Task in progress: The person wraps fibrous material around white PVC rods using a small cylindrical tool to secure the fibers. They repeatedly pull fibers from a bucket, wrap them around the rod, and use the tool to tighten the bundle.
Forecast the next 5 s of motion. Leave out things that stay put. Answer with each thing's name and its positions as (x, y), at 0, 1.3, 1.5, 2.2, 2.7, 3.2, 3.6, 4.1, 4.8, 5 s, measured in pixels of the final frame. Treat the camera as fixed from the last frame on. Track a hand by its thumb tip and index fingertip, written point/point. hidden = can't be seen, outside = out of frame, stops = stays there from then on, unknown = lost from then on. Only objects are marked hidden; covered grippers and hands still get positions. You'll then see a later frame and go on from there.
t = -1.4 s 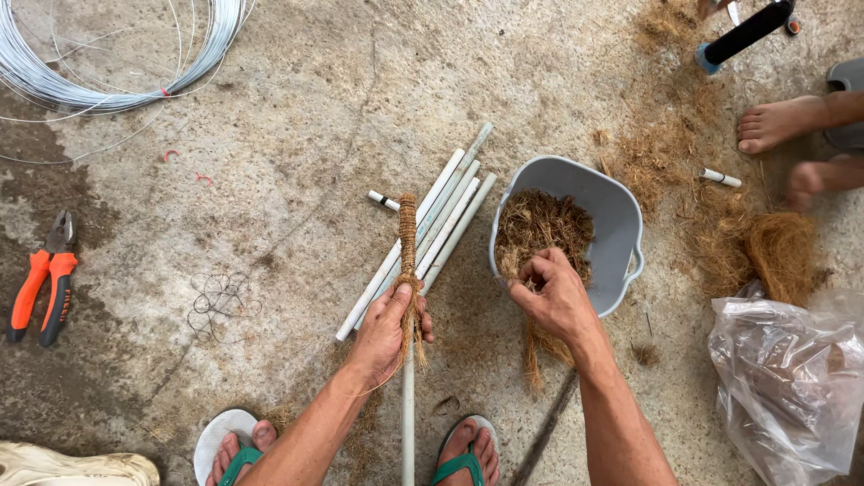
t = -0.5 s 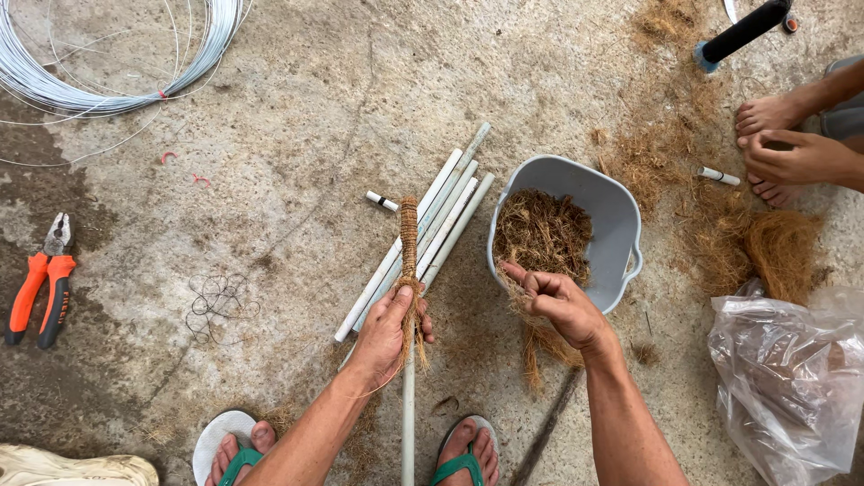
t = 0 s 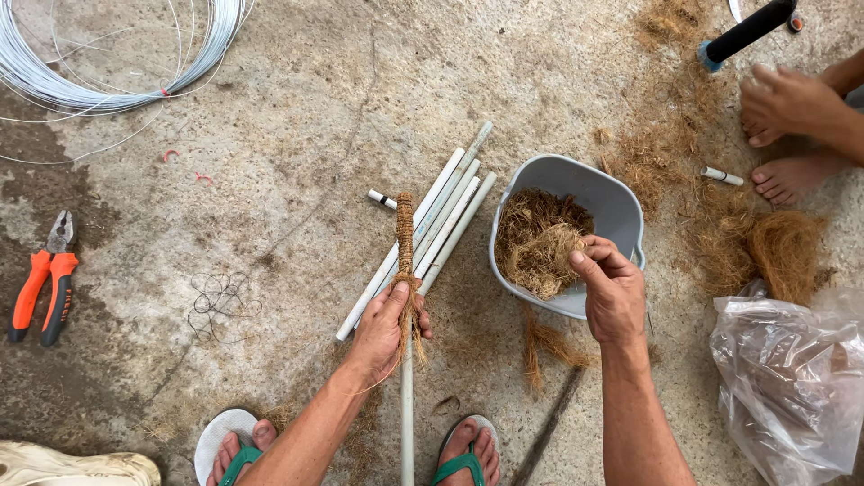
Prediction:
PVC rod wrapped in coconut fiber: (406, 331) (413, 331) (418, 329) (422, 331) (426, 331) (429, 327) (423, 326) (413, 326) stops
tuft of coconut fiber: (558, 251) (466, 342) (450, 310) (430, 319) (428, 320) (430, 311) hidden hidden hidden hidden
left hand: (401, 284)/(421, 284) (407, 289)/(430, 291) (415, 289)/(439, 289) (416, 294)/(441, 297) (422, 299)/(444, 301) (427, 299)/(448, 298) (419, 297)/(444, 300) (406, 299)/(432, 299) (425, 311)/(436, 314) (427, 309)/(430, 316)
right hand: (579, 261)/(585, 259) (479, 355)/(478, 356) (462, 327)/(462, 329) (436, 328)/(445, 334) (441, 332)/(444, 312) (434, 322)/(435, 305) (429, 326)/(426, 314) (432, 329)/(421, 315) (455, 320)/(433, 324) (459, 316)/(435, 322)

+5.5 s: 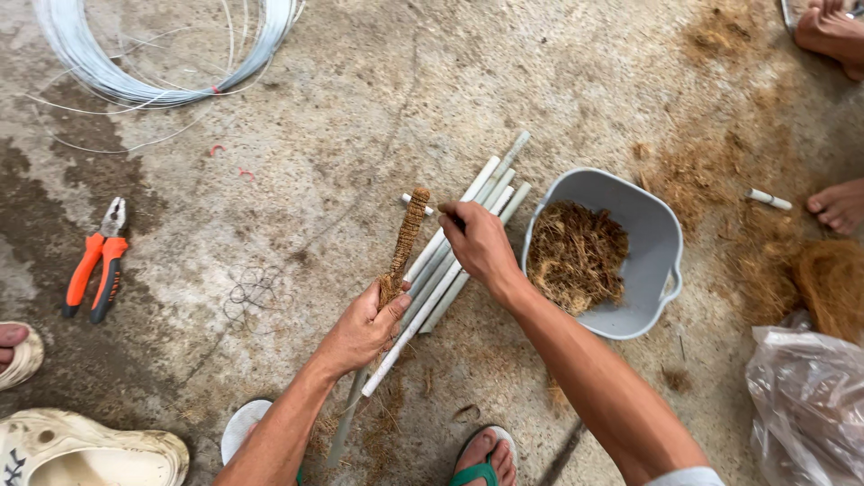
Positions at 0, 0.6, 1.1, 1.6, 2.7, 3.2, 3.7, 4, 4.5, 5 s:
PVC rod wrapped in coconut fiber: (382, 313) (348, 309) (367, 301) (408, 286) (400, 358) (425, 376) (409, 323) (397, 318) (397, 340) (421, 366)
short white tube with black thread: (419, 204) (478, 209) (562, 304) (537, 328) (550, 368) (542, 307) (505, 379) (485, 422) (522, 377) (521, 345)
left hand: (408, 298)/(410, 293) (372, 296)/(383, 270) (407, 292)/(396, 300) (454, 278)/(438, 285) (452, 369)/(444, 363) (454, 387)/(450, 376) (443, 319)/(449, 307) (435, 312)/(443, 301) (453, 357)/(446, 343) (469, 395)/(455, 377)
right hand: (443, 220)/(443, 215) (490, 196)/(471, 196) (522, 306)/(519, 298) (504, 320)/(515, 345) (500, 353)/(546, 362) (504, 319)/(541, 330) (477, 356)/(494, 391) (463, 387)/(489, 421) (498, 369)/(526, 379) (492, 357)/(516, 372)

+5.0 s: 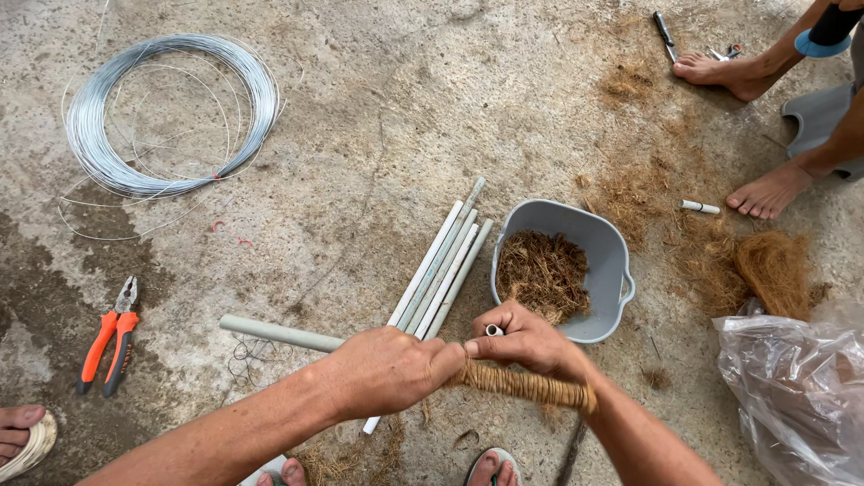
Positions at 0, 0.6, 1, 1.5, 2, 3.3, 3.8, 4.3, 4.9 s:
PVC rod wrapped in coconut fiber: (409, 360) (405, 331) (404, 307) (381, 280) (352, 277) (411, 349) (382, 302) (362, 302) (391, 337)
short white tube with black thread: (494, 331) (484, 349) (494, 332) (527, 324) (500, 352) (534, 225) (495, 339) (498, 332) (503, 320)
left hand: (454, 379)/(440, 366) (439, 335)/(430, 327) (446, 312)/(433, 306) (418, 258)/(412, 264) (391, 247)/(383, 255) (444, 350)/(437, 351) (420, 291)/(412, 299) (398, 280)/(397, 285) (433, 331)/(427, 333)
right hand: (472, 347)/(496, 360) (462, 337)/(469, 370) (475, 321)/(458, 325) (552, 290)/(535, 306) (484, 354)/(490, 370) (496, 248)/(519, 255) (470, 334)/(484, 360) (448, 396)/(466, 402) (474, 306)/(503, 315)

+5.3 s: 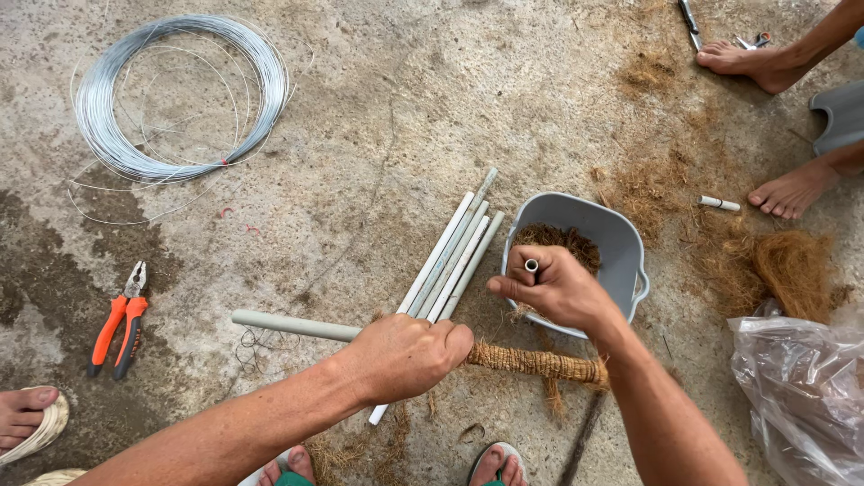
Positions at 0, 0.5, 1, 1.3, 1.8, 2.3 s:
PVC rod wrapped in coconut fiber: (421, 346) (384, 304) (388, 317) (412, 326) (426, 332) (434, 335)
short white tube with black thread: (532, 267) (476, 347) (486, 379) (513, 404) (516, 349) (514, 339)
left hand: (449, 340)/(441, 346) (428, 301)/(416, 302) (439, 287)/(436, 305) (461, 306)/(467, 315) (454, 292)/(460, 314) (451, 324)/(461, 306)
right hand: (489, 286)/(530, 289) (449, 341)/(467, 366) (450, 354)/(477, 377) (468, 362)/(496, 388) (476, 336)/(476, 314) (470, 331)/(478, 322)

